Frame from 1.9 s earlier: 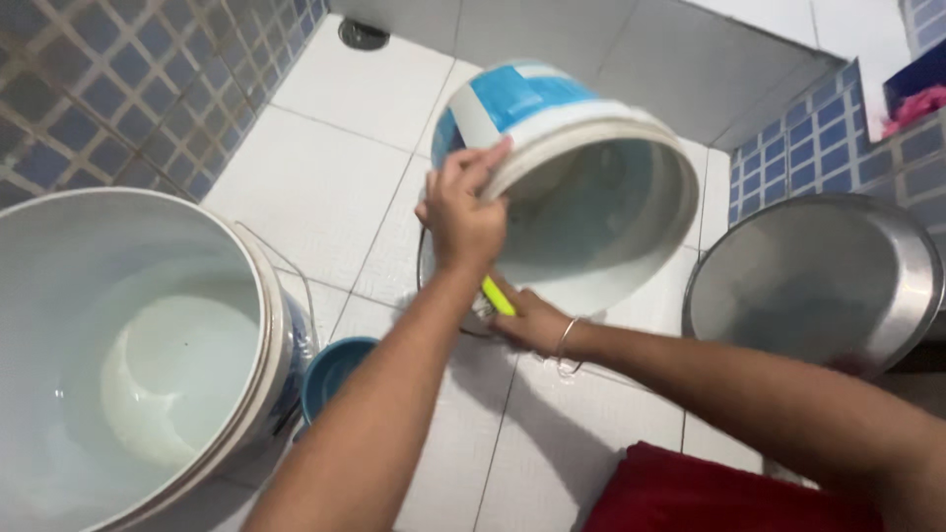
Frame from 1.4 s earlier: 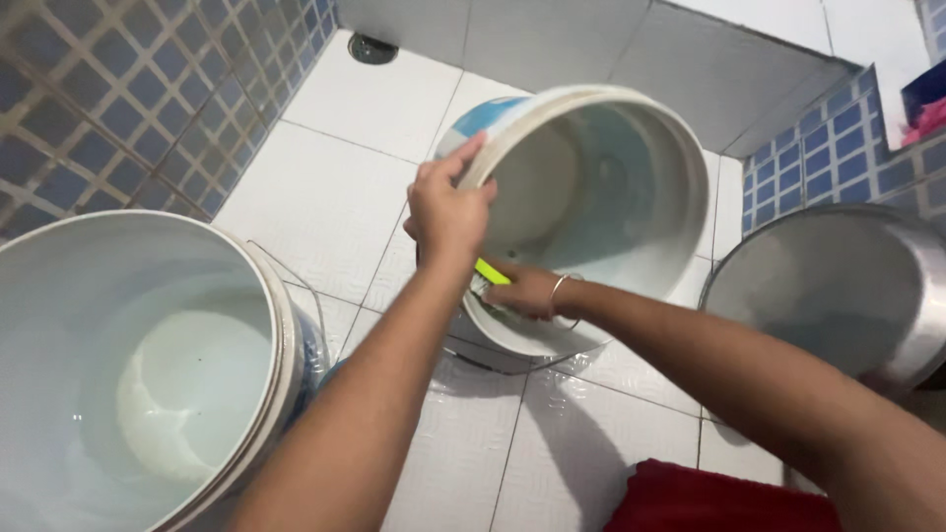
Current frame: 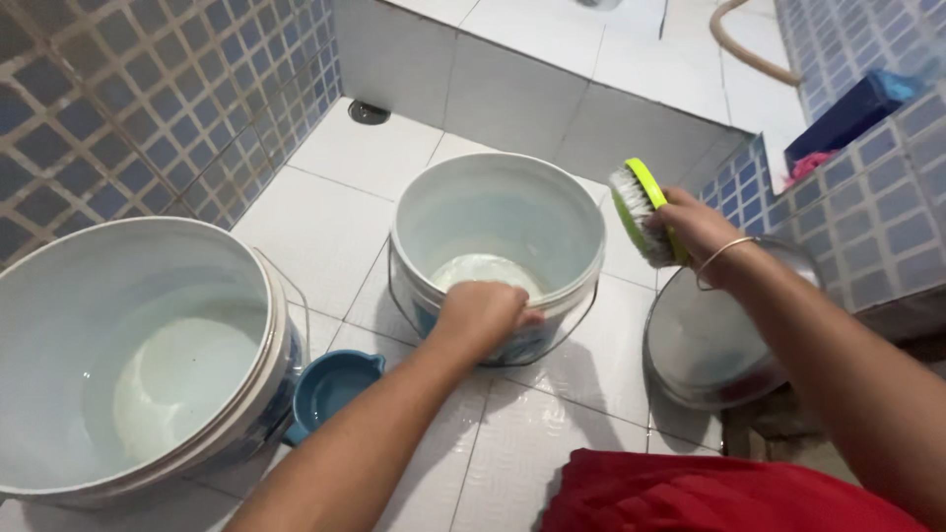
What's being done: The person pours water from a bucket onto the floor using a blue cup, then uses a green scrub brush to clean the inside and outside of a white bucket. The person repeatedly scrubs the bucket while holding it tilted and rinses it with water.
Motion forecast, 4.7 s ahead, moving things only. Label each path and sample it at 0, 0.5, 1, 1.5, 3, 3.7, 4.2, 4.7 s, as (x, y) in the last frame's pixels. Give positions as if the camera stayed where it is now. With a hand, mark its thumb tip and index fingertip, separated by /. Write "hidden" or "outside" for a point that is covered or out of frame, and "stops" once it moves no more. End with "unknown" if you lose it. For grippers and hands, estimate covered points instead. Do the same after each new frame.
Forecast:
white bucket with blue Nerolac label: (498, 254) (477, 241) (495, 245) (477, 248) stops
green scrub brush: (646, 211) (585, 200) (512, 159) (505, 250) (488, 176) (490, 262) (511, 215) (488, 203)
left hand: (546, 319)/(513, 313) (453, 187)/(459, 214) (478, 217)/(469, 238) (415, 218)/(419, 241) (416, 218)/(418, 243) (415, 217)/(416, 241) (418, 218)/(416, 244) (416, 225)/(414, 250)
right hand: (647, 214)/(638, 193) (579, 228)/(587, 169) (491, 204)/(489, 139) (506, 296)/(493, 237) (485, 217)/(488, 165) (500, 299)/(468, 236) (508, 268)/(488, 207) (481, 247)/(470, 181)

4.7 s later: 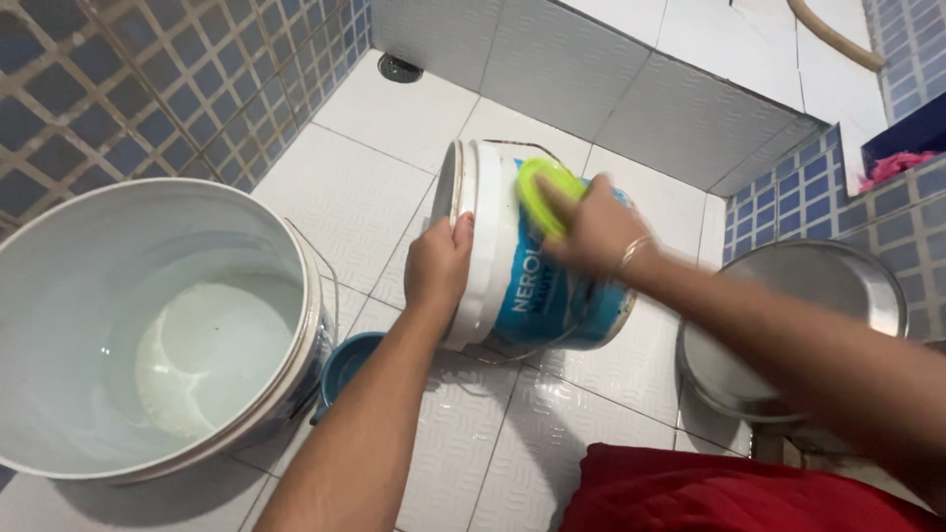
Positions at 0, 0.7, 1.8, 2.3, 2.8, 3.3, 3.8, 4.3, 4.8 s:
white bucket with blue Nerolac label: (529, 248) (538, 246) (533, 235) (537, 240) (529, 247) (525, 257) (531, 258) (523, 264) (529, 285)
green scrub brush: (553, 198) (548, 295) (654, 240) (619, 268) (549, 265) (541, 245) (524, 230) (551, 182) (547, 211)
left hand: (468, 215)/(460, 240) (466, 206)/(454, 235) (448, 188)/(442, 185) (461, 176)/(459, 210) (437, 199)/(433, 232) (427, 212)/(436, 242) (430, 221)/(436, 249) (417, 228)/(419, 261) (444, 182)/(450, 207)
right hand: (541, 246)/(534, 171) (568, 338)/(536, 271) (645, 283)/(643, 217) (621, 322)/(606, 255) (567, 319)/(534, 253) (558, 294)/(538, 231) (541, 278)/(511, 209) (547, 237)/(538, 172) (557, 261)/(546, 195)

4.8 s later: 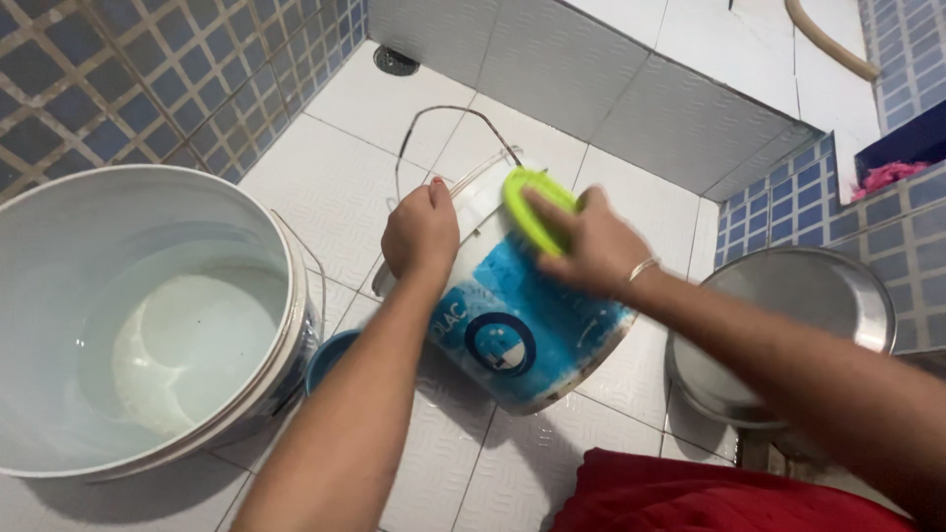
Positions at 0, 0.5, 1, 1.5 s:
green scrub brush: (541, 211) (571, 187) (551, 201) (556, 273)
left hand: (436, 178)/(442, 205) (435, 189)/(439, 213) (434, 194)/(438, 219) (451, 186)/(440, 230)
right hand: (549, 263)/(540, 196) (542, 235)/(550, 172) (548, 254)/(540, 189) (570, 334)/(544, 258)

